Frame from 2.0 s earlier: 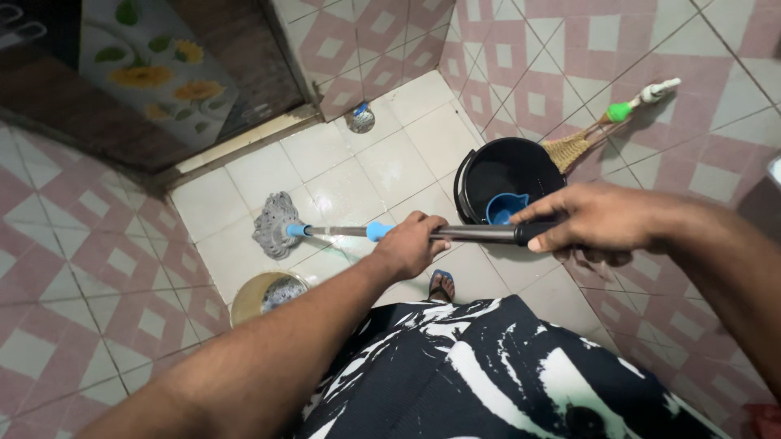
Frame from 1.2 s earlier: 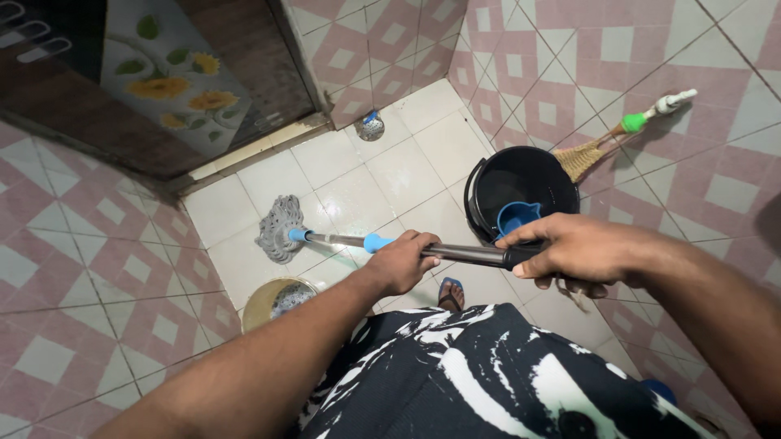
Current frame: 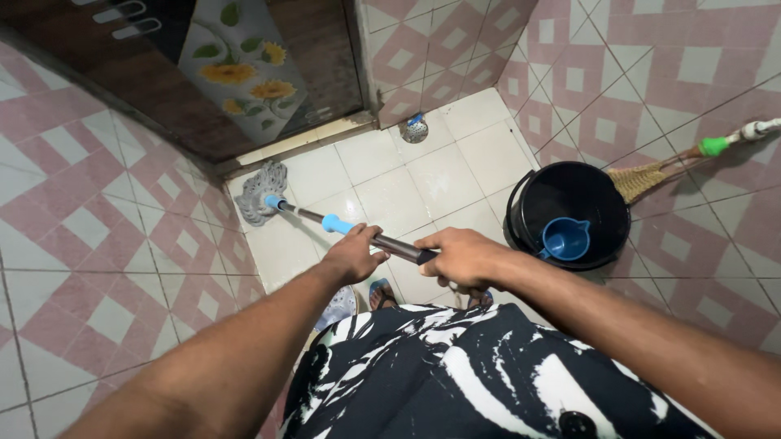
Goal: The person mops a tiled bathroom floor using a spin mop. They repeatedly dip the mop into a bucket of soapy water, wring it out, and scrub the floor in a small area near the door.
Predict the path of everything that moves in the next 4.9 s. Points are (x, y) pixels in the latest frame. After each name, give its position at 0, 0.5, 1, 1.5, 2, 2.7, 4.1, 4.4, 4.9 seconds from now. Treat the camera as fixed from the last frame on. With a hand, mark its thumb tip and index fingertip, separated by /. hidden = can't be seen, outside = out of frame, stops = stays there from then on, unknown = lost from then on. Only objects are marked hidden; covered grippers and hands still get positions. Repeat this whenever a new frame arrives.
spin mop with grey head and blue collar: (332, 223) (321, 221) (368, 225) (422, 237) (430, 239) (389, 216) (471, 261) (473, 261) (446, 241)
left hand: (387, 255)/(376, 228) (381, 255)/(364, 227) (433, 263)/(415, 229) (491, 282)/(474, 246) (492, 286)/(481, 252) (432, 267)/(421, 229) (518, 320)/(515, 282) (514, 318)/(514, 284) (477, 297)/(475, 261)
right hand: (426, 272)/(417, 247) (409, 265)/(400, 246) (474, 270)/(462, 251) (552, 299)/(537, 275) (556, 310)/(543, 288) (469, 290)/(457, 266) (595, 371)/(580, 346) (594, 374)/(578, 348) (533, 339)/(522, 317)

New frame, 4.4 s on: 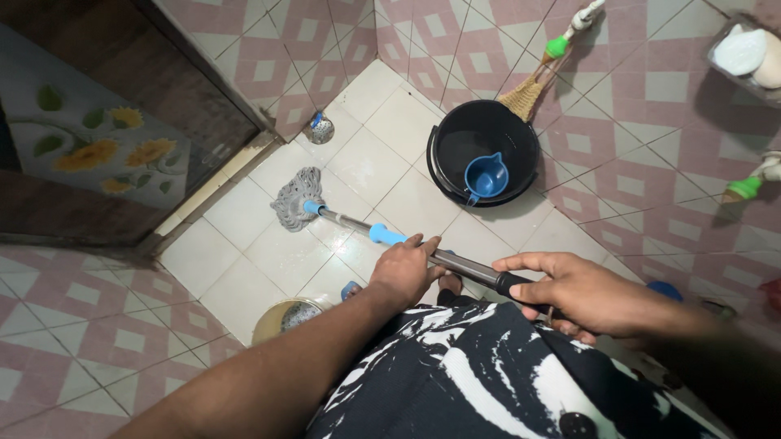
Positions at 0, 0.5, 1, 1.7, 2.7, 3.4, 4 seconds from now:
spin mop with grey head and blue collar: (379, 233) (352, 224) (338, 216) (389, 224) (376, 211) (317, 198) (323, 190)
left hand: (444, 269)/(436, 236) (409, 263)/(396, 230) (393, 257)/(378, 225) (453, 270)/(446, 240) (441, 245)/(430, 219) (385, 237)/(379, 210) (409, 220)/(388, 204)
right hand: (510, 291)/(497, 272) (457, 282)/(445, 265) (425, 285)/(413, 256) (516, 297)/(498, 271) (495, 272)/(485, 234) (420, 271)/(404, 226) (439, 240)/(406, 210)

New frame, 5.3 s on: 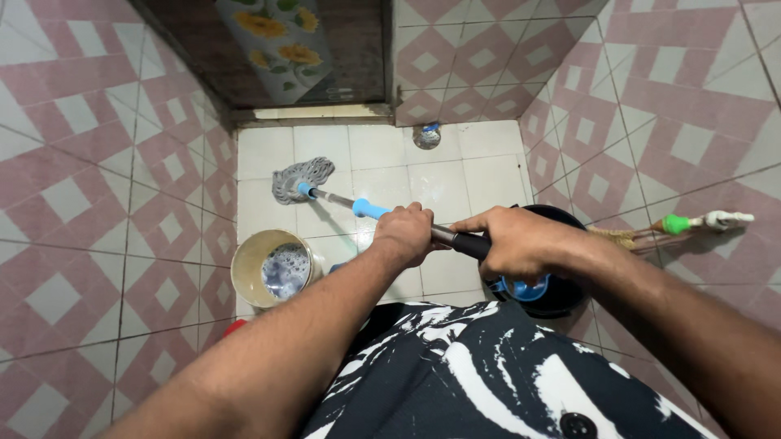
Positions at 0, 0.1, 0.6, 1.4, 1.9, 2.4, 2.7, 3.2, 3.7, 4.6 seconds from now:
spin mop with grey head and blue collar: (362, 209) (354, 211) (305, 226) (298, 227) (299, 229) (294, 223) (291, 230) (291, 232) (296, 240) (309, 255)
left hand: (447, 249)/(422, 227) (442, 249)/(416, 228) (399, 249)/(375, 232) (380, 256)/(375, 242) (377, 261)/(361, 247) (380, 247)/(360, 233) (387, 244)/(362, 233) (392, 244)/(362, 235) (391, 255)/(364, 244) (375, 290)/(369, 270)
right hand: (494, 277)/(454, 233) (487, 272)/(447, 230) (434, 261)/(388, 234) (424, 276)/(403, 237) (430, 282)/(410, 237) (431, 268)/(406, 223) (439, 255)/(410, 212) (441, 250)/(418, 208) (442, 261)/(421, 226) (420, 306)/(410, 274)

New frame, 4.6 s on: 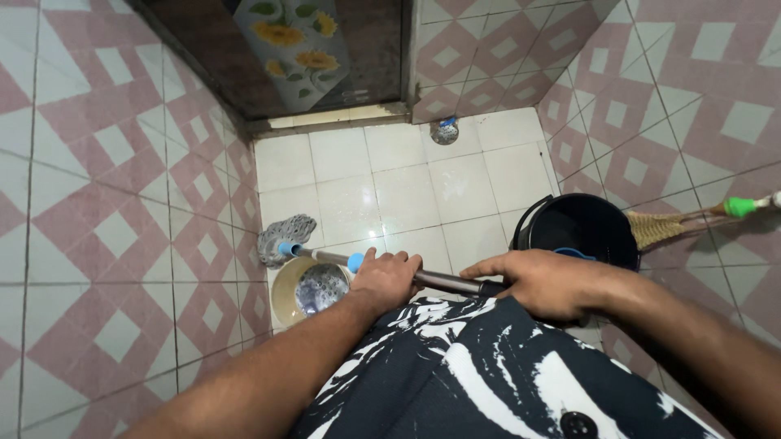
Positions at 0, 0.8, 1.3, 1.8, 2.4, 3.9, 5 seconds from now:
spin mop with grey head and blue collar: (355, 262) (358, 260) (343, 237) (330, 222) (349, 223) (367, 228) (338, 211)
left hand: (421, 292)/(412, 272) (412, 268)/(417, 264) (388, 253)/(399, 243) (374, 248)/(382, 233) (402, 257)/(396, 236) (421, 271)/(413, 245) (382, 255)/(374, 232)
right hand: (479, 307)/(462, 274) (493, 301)/(473, 273) (459, 286)/(449, 254) (437, 273)/(427, 248) (449, 278)/(434, 248) (468, 296)/(465, 270) (441, 269)/(440, 252)

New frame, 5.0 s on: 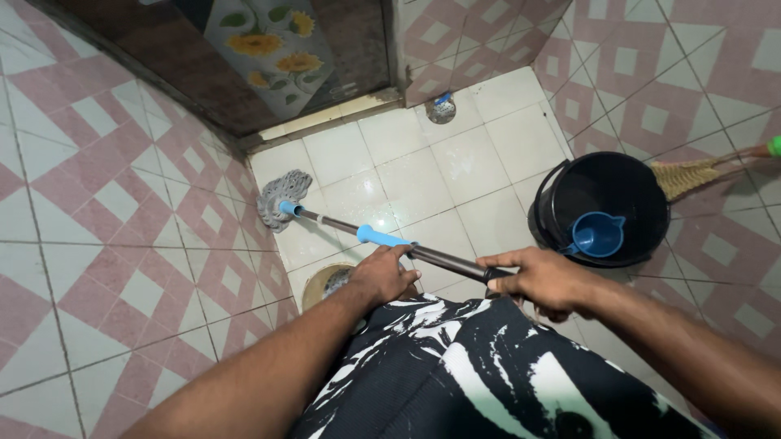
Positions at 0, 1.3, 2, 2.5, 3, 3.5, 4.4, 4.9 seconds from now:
spin mop with grey head and blue collar: (367, 234) (411, 228) (421, 233) (376, 227) (336, 208) (327, 206) (404, 222) (453, 225)
left hand: (420, 274)/(406, 247) (479, 283)/(445, 235) (483, 286)/(461, 245) (442, 281)/(419, 245) (392, 279)/(371, 247) (396, 276)/(370, 232) (469, 288)/(449, 248) (514, 299)/(498, 255)
right hand: (489, 286)/(482, 265) (532, 274)/(520, 245) (549, 295)/(538, 268) (487, 286)/(483, 261) (436, 257)/(434, 236) (415, 267)/(414, 257) (509, 303)/(504, 294) (568, 323)/(559, 316)

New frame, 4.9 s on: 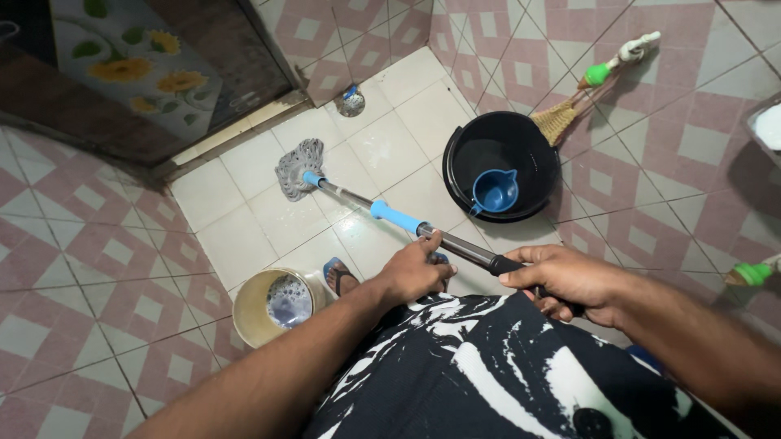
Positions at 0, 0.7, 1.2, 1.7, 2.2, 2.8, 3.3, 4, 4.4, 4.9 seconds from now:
spin mop with grey head and blue collar: (381, 210) (367, 201) (337, 174) (329, 183) (310, 189) (271, 202) (276, 208) (341, 214) (375, 204) (391, 188)
left hand: (452, 268)/(432, 231) (439, 264)/(416, 220) (403, 229)/(393, 187) (412, 247)/(405, 218) (397, 252)/(385, 242) (364, 255)/(346, 249) (369, 259)/(354, 239) (436, 264)/(415, 253) (453, 253)/(446, 250) (463, 244)/(461, 229)
right hand: (502, 278)/(495, 274) (465, 268)/(456, 250) (444, 250)/(425, 198) (429, 285)/(417, 215) (417, 288)/(397, 220) (391, 289)/(360, 224) (380, 278)/(359, 229) (453, 285)/(424, 240) (484, 274)/(462, 240) (489, 259)/(468, 227)

